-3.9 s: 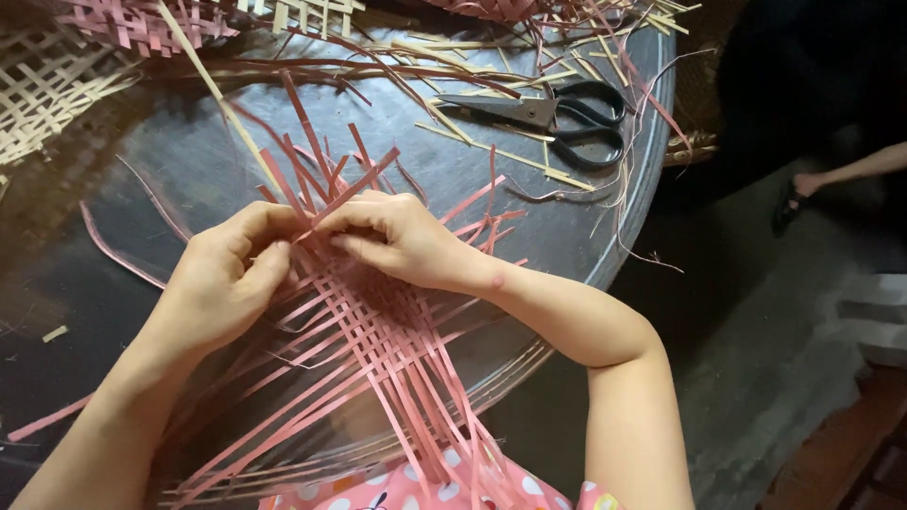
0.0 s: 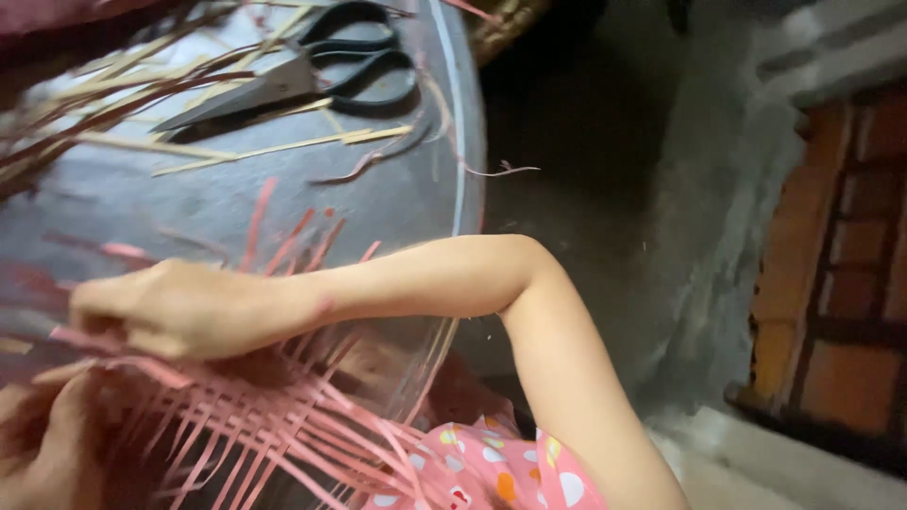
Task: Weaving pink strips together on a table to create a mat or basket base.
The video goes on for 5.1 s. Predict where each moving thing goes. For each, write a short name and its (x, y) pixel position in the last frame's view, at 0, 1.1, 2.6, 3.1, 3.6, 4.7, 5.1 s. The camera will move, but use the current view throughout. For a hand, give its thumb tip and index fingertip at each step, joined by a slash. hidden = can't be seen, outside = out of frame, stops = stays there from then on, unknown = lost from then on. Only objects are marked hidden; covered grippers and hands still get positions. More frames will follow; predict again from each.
pink woven mat: (227, 411) (200, 436) (202, 443) (207, 430) (190, 445) (186, 454) (185, 446)
right hand: (120, 327)/(96, 349) (70, 394)/(61, 394) (91, 352)/(69, 346) (93, 349)/(46, 328) (69, 387)/(63, 379) (114, 413)/(61, 429) (136, 369)/(129, 371)

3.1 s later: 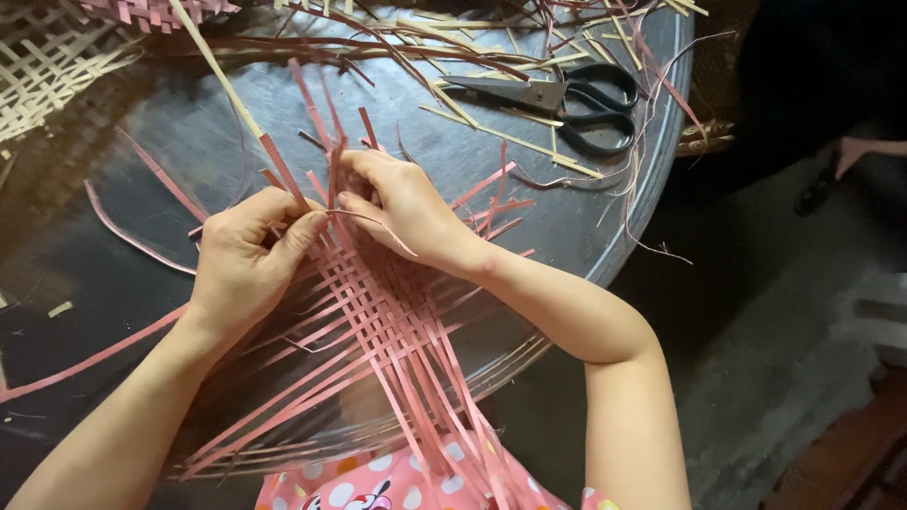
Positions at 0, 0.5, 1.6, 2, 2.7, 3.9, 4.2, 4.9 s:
left hand: (319, 211)/(321, 225) (308, 206)/(312, 220) (316, 208)/(312, 216) (321, 213)/(314, 229) (317, 210)/(308, 227) (317, 207)/(306, 231) (315, 205)/(309, 224) (317, 208)/(302, 234)
right hand: (344, 195)/(330, 163) (347, 210)/(346, 202) (362, 245)/(332, 233) (396, 224)/(385, 222) (360, 203)/(356, 193) (382, 227)/(374, 218) (423, 243)/(385, 233) (379, 162)/(386, 164)

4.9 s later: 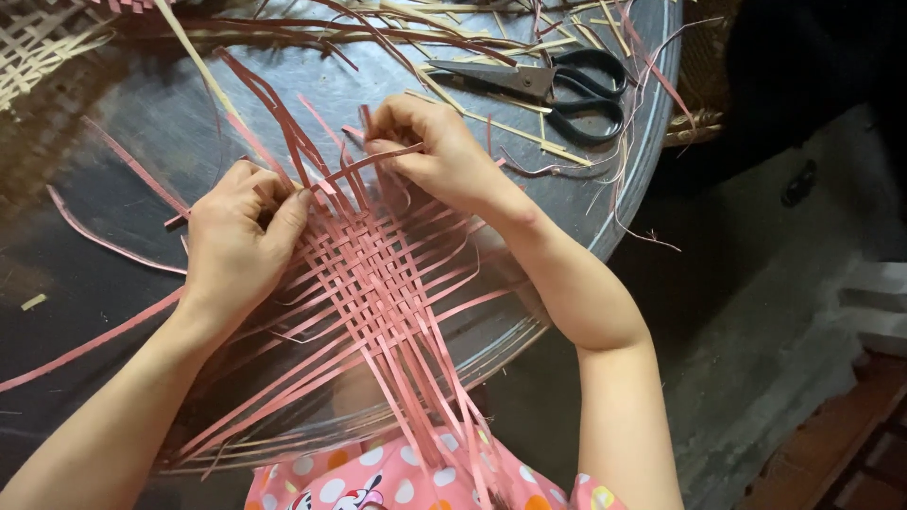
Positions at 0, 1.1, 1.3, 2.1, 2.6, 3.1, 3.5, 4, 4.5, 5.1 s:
left hand: (304, 194)/(289, 220) (303, 195)/(300, 218) (306, 195)/(300, 214) (305, 198)/(293, 220) (306, 199)/(293, 228) (307, 199)/(289, 226) (313, 200)/(297, 219) (315, 199)/(299, 216) (313, 199)/(274, 184) (310, 208)/(284, 191)
right hand: (367, 145)/(374, 147) (417, 191)/(397, 187) (410, 189)/(369, 168) (425, 138)/(427, 142) (467, 135)/(467, 141) (476, 138)/(468, 112) (414, 221)/(420, 223) (399, 238)/(396, 231) (389, 234)/(396, 218) (399, 239)/(364, 189)

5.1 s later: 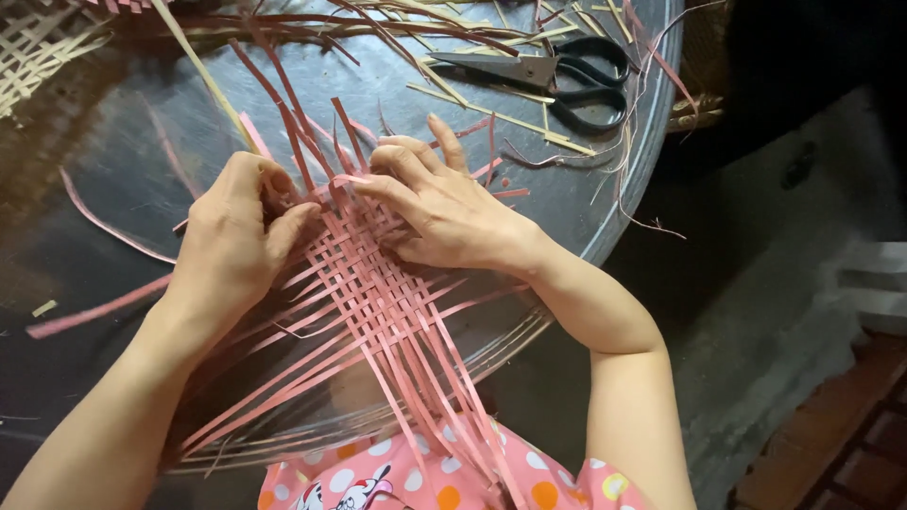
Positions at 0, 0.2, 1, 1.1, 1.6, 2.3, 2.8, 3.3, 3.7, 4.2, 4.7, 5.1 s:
long pink strip: (320, 191) (303, 192) (308, 215) (288, 222) (251, 215) (220, 238) stops
left hand: (307, 209)/(280, 192) (290, 209)/(272, 186) (292, 230)/(268, 179) (254, 214)/(200, 150) (360, 300)/(326, 196) (361, 293)/(340, 203) (368, 297)/(335, 218) (365, 291)/(334, 214) (366, 296)/(339, 214) (371, 294)/(342, 218) (363, 295)/(338, 216) (363, 296)/(332, 212)
right hand: (399, 236)/(362, 188) (400, 231)/(343, 180) (394, 238)/(348, 198) (393, 231)/(346, 197) (385, 239)/(348, 188) (383, 235)/(360, 196) (379, 220)/(379, 199) (375, 220)/(376, 197) (375, 219)/(383, 200) (380, 219)/(386, 200) (377, 227)/(370, 201) (381, 227)/(352, 191)

